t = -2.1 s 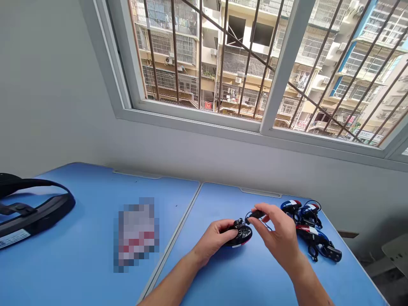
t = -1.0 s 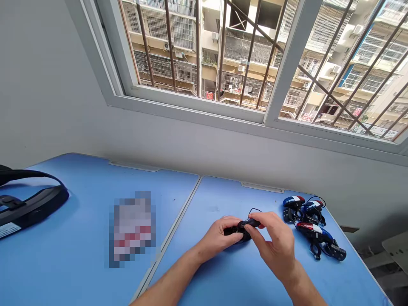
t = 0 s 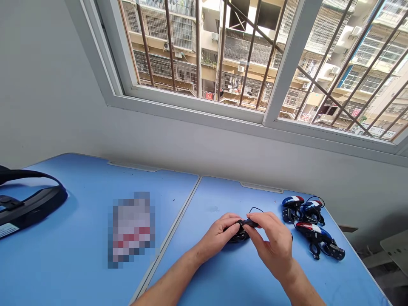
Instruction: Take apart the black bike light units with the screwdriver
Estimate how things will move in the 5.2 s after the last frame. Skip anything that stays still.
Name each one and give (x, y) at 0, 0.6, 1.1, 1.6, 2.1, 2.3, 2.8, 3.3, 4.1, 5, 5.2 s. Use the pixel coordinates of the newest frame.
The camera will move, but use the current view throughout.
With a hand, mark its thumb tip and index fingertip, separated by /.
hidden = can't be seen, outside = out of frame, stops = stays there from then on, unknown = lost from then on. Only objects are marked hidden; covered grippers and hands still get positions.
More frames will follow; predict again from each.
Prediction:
black-handled screwdriver: (251, 223) (253, 222) (263, 214) (266, 219) (287, 248) (272, 246) (271, 251) stops
small black ring clamp: (240, 224) (237, 217) (235, 216) (235, 215) (236, 217) (237, 219) (250, 212) (250, 220) (246, 222) (246, 221) (237, 207)
left hand: (206, 224)/(215, 225) (203, 221)/(206, 218) (203, 221)/(203, 216) (203, 219)/(202, 214) (201, 220)/(201, 215) (202, 220)/(201, 215) (213, 213)/(211, 208) (216, 218)/(219, 217) (209, 219)/(218, 214) (211, 214)/(214, 207) (203, 203)/(204, 196)
right hand: (216, 223)/(212, 217) (218, 221)/(215, 215) (228, 211)/(232, 203) (228, 211)/(231, 206) (248, 250)/(246, 248) (241, 251)/(233, 251) (232, 231)/(225, 216) (217, 214)/(214, 207) (216, 213)/(210, 213) stops

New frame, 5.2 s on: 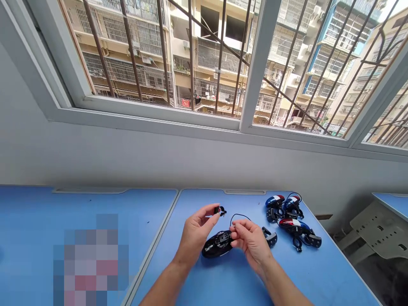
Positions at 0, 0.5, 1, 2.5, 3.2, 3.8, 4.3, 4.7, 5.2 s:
small black ring clamp: (220, 211) (201, 201) (167, 216) (185, 214) (189, 204) (185, 204) (187, 200) stops
left hand: (186, 214)/(187, 205) (164, 204)/(164, 197) (128, 221)/(126, 215) (143, 225)/(147, 218) (135, 226)/(135, 220) (136, 225)/(138, 224) (137, 226)/(138, 225) stops
right hand: (200, 221)/(198, 222) (190, 213)/(191, 211) (155, 216)/(149, 216) (150, 229)/(142, 222) (155, 219)/(150, 214) (150, 218)/(146, 215) (156, 212)/(150, 208) stops

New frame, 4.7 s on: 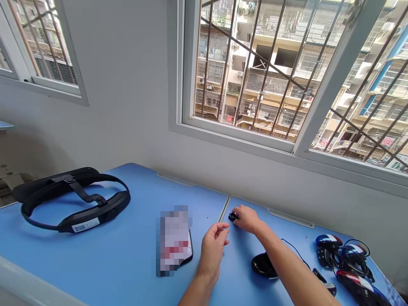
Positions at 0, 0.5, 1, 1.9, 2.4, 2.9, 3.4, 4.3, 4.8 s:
black oval bike light unit with cable: (265, 266) (265, 266) (265, 266) (285, 282) (277, 279) (279, 277) (285, 287) (293, 297) (295, 296)
black-handled screwdriver: hidden hidden hidden hidden (304, 294) (329, 287) (346, 288) (348, 291) (344, 288)
small black ring clamp: (233, 217) (233, 217) (239, 228) stops
left hand: (195, 227)/(194, 225) (193, 227)/(194, 224) (195, 227)/(195, 223) (232, 272)/(232, 235) (232, 274)/(237, 243) (233, 274)/(240, 250) (237, 277)/(244, 255) (242, 280)/(254, 266) (246, 280)/(256, 273)
right hand: (201, 220)/(196, 212) (202, 220)/(196, 212) (214, 205)/(209, 200) (259, 265)/(253, 250) (255, 279)/(253, 270) (272, 268)/(269, 268) (284, 260)/(284, 253) (286, 262)/(290, 247) (284, 261)/(290, 246)

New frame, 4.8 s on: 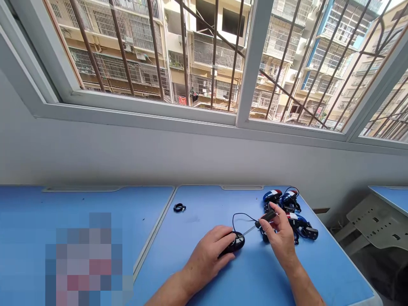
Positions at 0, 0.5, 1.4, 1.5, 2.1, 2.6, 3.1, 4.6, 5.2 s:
black-handled screwdriver: (265, 219) (266, 218) (260, 221) (260, 221) (259, 222) (258, 223) (256, 222) stops
right hand: (227, 218)/(232, 204) (229, 217)/(234, 201) (226, 222)/(230, 207) (225, 223)/(230, 207) (225, 225)/(228, 209) (225, 226)/(227, 210) (221, 226)/(222, 209) (218, 220)/(220, 208) (216, 220)/(219, 208)

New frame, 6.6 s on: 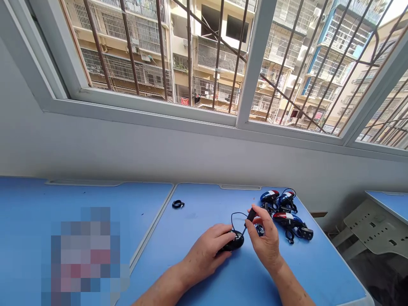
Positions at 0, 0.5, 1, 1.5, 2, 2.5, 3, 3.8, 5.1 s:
left hand: (191, 248)/(203, 240) (192, 246)/(204, 238) (191, 248)/(204, 239) (191, 248)/(203, 240) (191, 248)/(204, 240) (192, 247)/(204, 240) (191, 246)/(204, 240) (192, 247)/(205, 239) (190, 245)/(200, 230)
right hand: (215, 219)/(217, 206) (213, 218)/(215, 207) (212, 219)/(216, 206) (213, 219)/(217, 204) (216, 219)/(218, 204) (216, 219)/(217, 203) (216, 219)/(217, 205) (212, 221)/(215, 209) (221, 219)/(226, 204)

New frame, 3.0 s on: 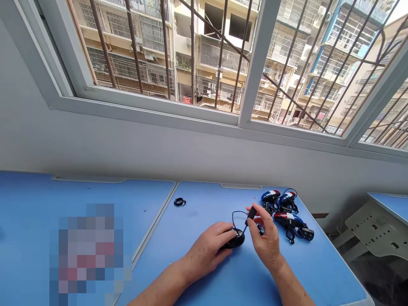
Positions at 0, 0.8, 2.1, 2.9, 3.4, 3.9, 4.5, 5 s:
black oval bike light unit with cable: (232, 240) (232, 240) (226, 236) (225, 244) (226, 239) (234, 247) (228, 243) (231, 238)
black-handled screwdriver: (251, 216) (250, 219) (256, 216) (253, 219) (259, 218) (254, 225) (261, 217) (259, 217)
left hand: (191, 245)/(204, 238) (193, 245)/(205, 237) (190, 243)/(200, 228) (162, 266)/(203, 237) (176, 249)/(204, 235) (197, 263)/(205, 234) (177, 249)/(201, 225) (188, 249)/(201, 232)
right hand: (216, 218)/(218, 204) (212, 220)/(216, 208) (221, 218)/(226, 203) (218, 219)/(222, 203) (222, 218)/(227, 203) (217, 225)/(215, 212) (221, 219)/(224, 207) (222, 218)/(225, 206)

